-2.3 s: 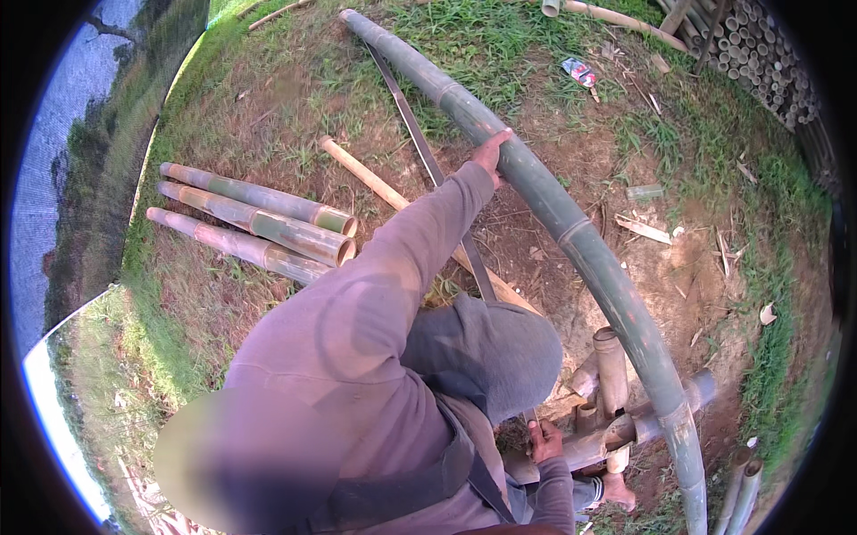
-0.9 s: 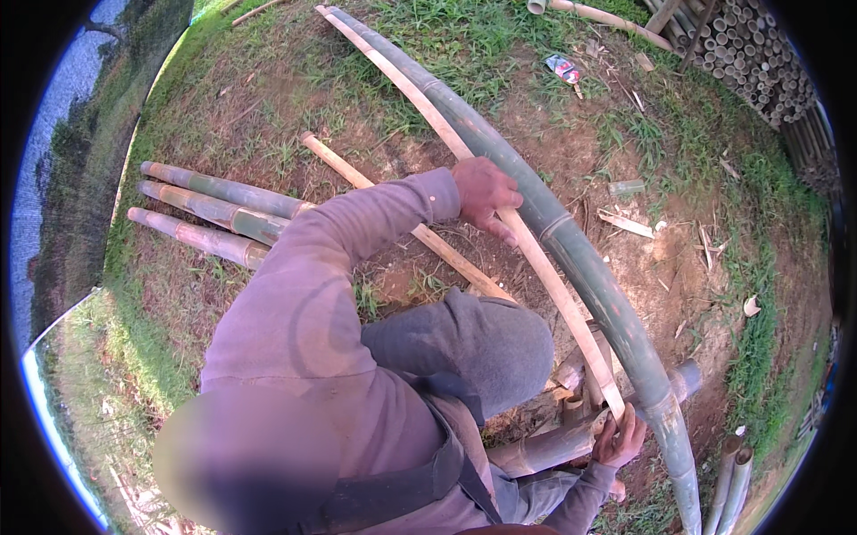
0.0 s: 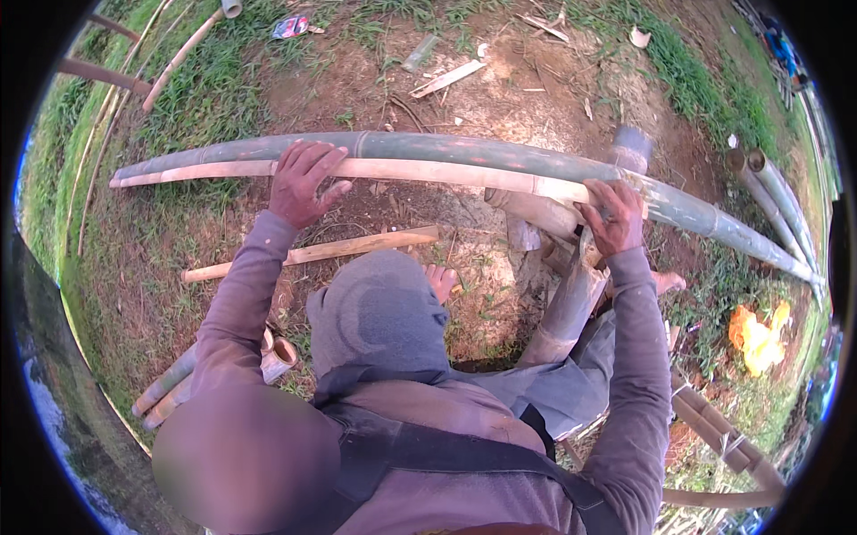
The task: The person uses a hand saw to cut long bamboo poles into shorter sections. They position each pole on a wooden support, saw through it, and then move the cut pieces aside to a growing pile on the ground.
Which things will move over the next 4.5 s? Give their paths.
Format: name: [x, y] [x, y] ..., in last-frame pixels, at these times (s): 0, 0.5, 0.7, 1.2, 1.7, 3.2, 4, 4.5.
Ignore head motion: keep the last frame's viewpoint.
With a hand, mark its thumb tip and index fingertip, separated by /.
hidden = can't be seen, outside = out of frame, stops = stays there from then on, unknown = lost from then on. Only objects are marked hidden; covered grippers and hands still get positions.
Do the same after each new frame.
long green bamboo pole: [402, 147] [499, 154] [516, 156] [514, 147] [505, 154] [510, 165] [514, 167] [522, 168]
thin split bamboo strip: [368, 169] [435, 156] [437, 140] [429, 126] [412, 134] [413, 145] [418, 142] [251, 227]
hand saw with orange handle: hidden hidden hidden hidden [678, 366] [643, 276] [647, 262] [646, 262]
left hand: [350, 181]/[342, 149] [345, 167]/[357, 142] [338, 159]/[353, 135] [340, 150]/[355, 125] [340, 157]/[350, 131] [338, 162]/[353, 137] [338, 164]/[351, 139] [454, 214]/[482, 184]
right hand: [580, 209]/[589, 188] [628, 267]/[652, 253] [619, 359]/[626, 357] [659, 279]/[675, 296] [630, 405]/[641, 404] [633, 337]/[651, 322] [636, 319]/[654, 306] [642, 329]/[658, 315]

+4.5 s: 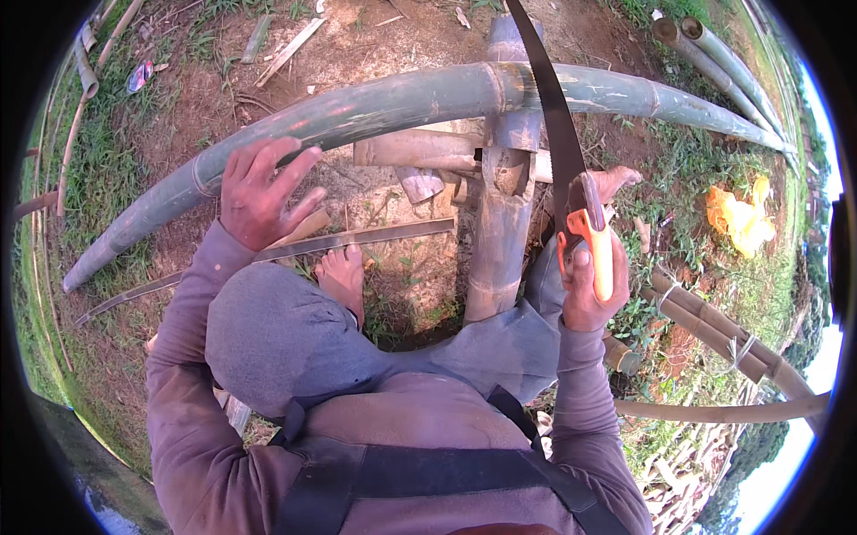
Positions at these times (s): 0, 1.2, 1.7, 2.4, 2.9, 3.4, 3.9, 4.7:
long green bamboo pole: [362, 110] [358, 108] [365, 109] [353, 113] [362, 109] [234, 153] [301, 133] [358, 122]
hand saw with orange handle: [568, 160] [526, 218] [520, 128] [515, 220] [523, 180] [524, 111] [499, 110] [532, 229]
left hand: [310, 195]/[315, 153] [337, 152]/[331, 94] [340, 145]/[337, 88] [335, 155]/[331, 97] [336, 151]/[336, 90] [353, 152]/[350, 100] [338, 150]/[327, 100] [340, 157]/[336, 101]
right hand: [587, 250]/[608, 224] [544, 306]/[565, 271] [539, 211]/[554, 179] [531, 311]/[549, 275] [539, 264]/[556, 233] [561, 177]/[562, 154] [529, 196]/[533, 190] [542, 308]/[545, 305]

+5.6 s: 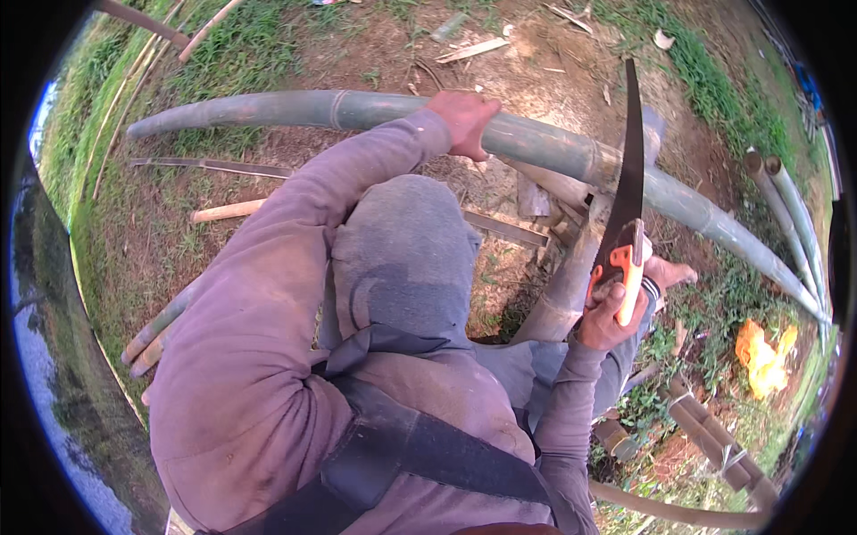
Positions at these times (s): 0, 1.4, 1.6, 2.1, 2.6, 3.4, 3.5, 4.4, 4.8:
long green bamboo pole: [462, 126] [514, 136] [513, 133] [513, 134] [512, 131] [514, 131] [515, 136] [524, 128] [515, 129]
hand saw with orange handle: [625, 207] [633, 201] [604, 299] [615, 263] [624, 235] [609, 292] [610, 280] [641, 188] [609, 300]
left hand: [485, 157]/[493, 113] [480, 155]/[494, 108] [478, 156]/[492, 108] [478, 153]/[493, 107] [480, 147]/[496, 100] stops
right hand: [621, 286]/[627, 280] [629, 271]/[646, 261] [586, 370]/[607, 349] [599, 340]/[619, 325] [613, 304]/[629, 290] [586, 374]/[608, 357] [592, 368]/[612, 351] [641, 262]/[650, 248] [599, 378]/[613, 352]

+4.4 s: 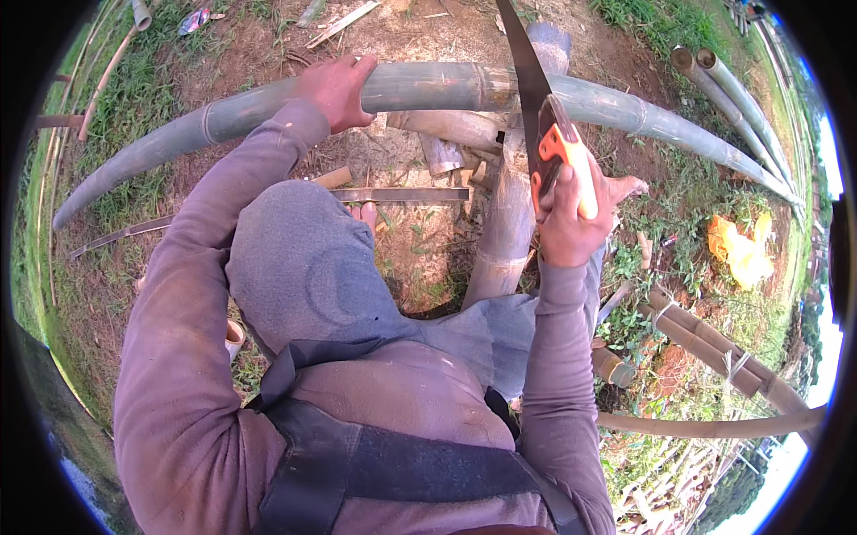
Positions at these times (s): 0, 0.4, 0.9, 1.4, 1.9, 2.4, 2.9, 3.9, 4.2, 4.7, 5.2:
hand saw with orange handle: [538, 104] [539, 239] [536, 231] [531, 180] [523, 94] [531, 114] [531, 78] [530, 137] [530, 187] [525, 131] [522, 92]
right hand: [564, 186]/[572, 166] [551, 329]/[564, 293] [546, 330]/[557, 293] [545, 265]/[558, 238] [546, 155]/[560, 138] [554, 190]/[560, 193] [552, 134]/[550, 148] [547, 218]/[543, 226] [547, 269]/[544, 272] [546, 205]/[543, 215] [542, 154]/[540, 169]

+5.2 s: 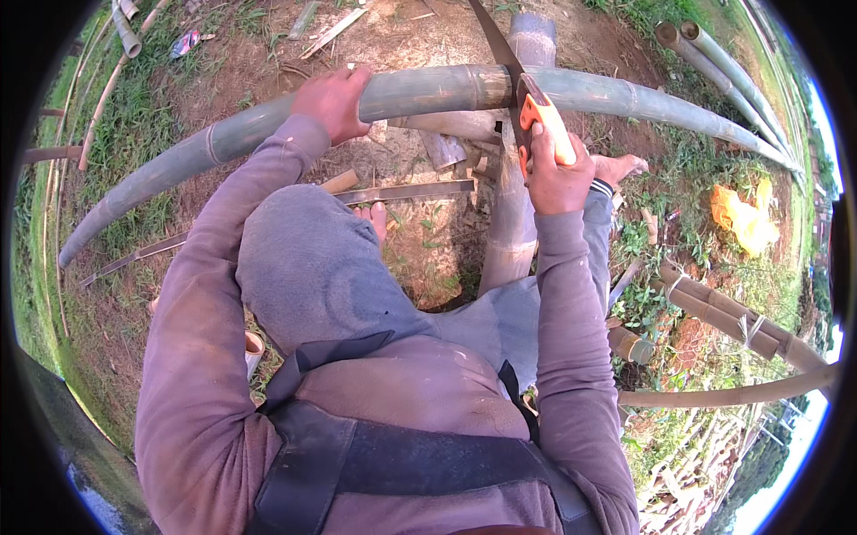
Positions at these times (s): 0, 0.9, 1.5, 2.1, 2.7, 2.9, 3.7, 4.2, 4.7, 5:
long green bamboo pole: [388, 94] [391, 97] [387, 94] [385, 96] [300, 107] [277, 116] [280, 122] [292, 114] [322, 108] [336, 105]
hand saw with orange handle: [520, 83] [533, 193] [528, 149] [523, 121] [523, 95] [524, 110] [540, 205] [541, 183] [521, 133] [528, 134]
right hand: [544, 140]/[544, 154] [551, 263]/[548, 269] [550, 221]/[549, 227] [533, 186]/[537, 195] [525, 144]/[531, 145] [545, 165]/[546, 168] [570, 285]/[573, 257] [556, 253]/[560, 254] [529, 194]/[538, 191] [530, 203]/[542, 200]

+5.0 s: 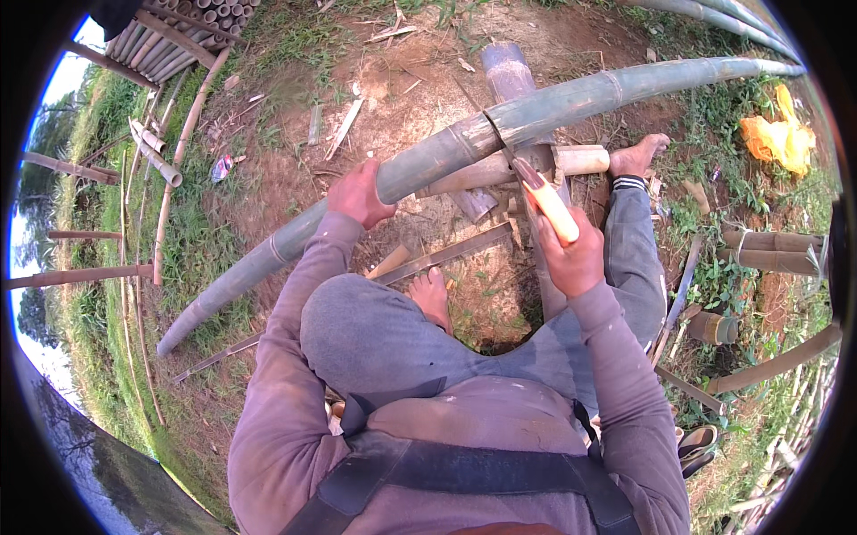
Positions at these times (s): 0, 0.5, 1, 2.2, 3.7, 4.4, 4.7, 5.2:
long green bamboo pole: [362, 197] [366, 198] [363, 197] [367, 187] [330, 237] [292, 309] [312, 296] [280, 383]
hand saw with orange handle: [517, 163] [535, 192] [557, 232] [535, 177] [512, 245] [344, 294] [344, 294] hidden
left hand: [390, 211]/[374, 163] [386, 212]/[372, 165] [384, 213]/[367, 167] [384, 210]/[368, 167] [382, 245]/[368, 195] [254, 324]/[267, 301] [262, 322]/[277, 298] [253, 418]/[260, 391]
right hand: [543, 225]/[554, 217] [560, 263]/[573, 256] [568, 304]/[580, 297] [533, 241]/[547, 235] [515, 316]/[536, 276] [551, 189]/[524, 193] [567, 132]/[558, 140] [385, 129]/[392, 141]

